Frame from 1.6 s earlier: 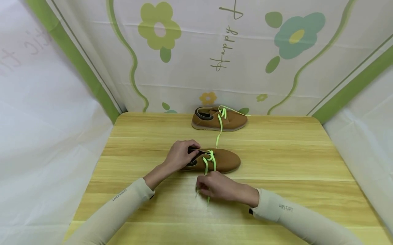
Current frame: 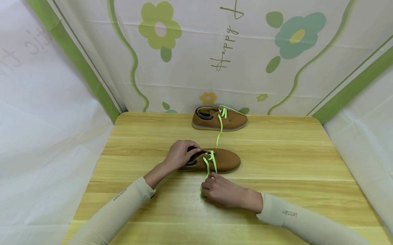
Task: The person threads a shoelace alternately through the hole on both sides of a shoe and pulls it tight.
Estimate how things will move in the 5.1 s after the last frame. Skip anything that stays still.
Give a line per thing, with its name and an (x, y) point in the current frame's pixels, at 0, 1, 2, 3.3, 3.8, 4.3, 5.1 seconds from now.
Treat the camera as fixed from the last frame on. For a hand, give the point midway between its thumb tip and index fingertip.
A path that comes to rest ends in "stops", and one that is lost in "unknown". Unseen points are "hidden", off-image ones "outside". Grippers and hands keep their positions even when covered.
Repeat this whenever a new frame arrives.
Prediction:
right hand: (206, 197) (213, 165) (210, 152) (207, 151) (206, 151) (205, 150) (202, 152)

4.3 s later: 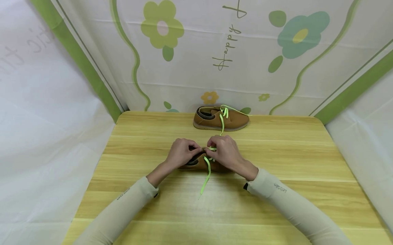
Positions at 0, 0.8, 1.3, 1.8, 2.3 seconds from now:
right hand: (207, 150) (204, 152) (204, 148) (222, 139) (243, 137)

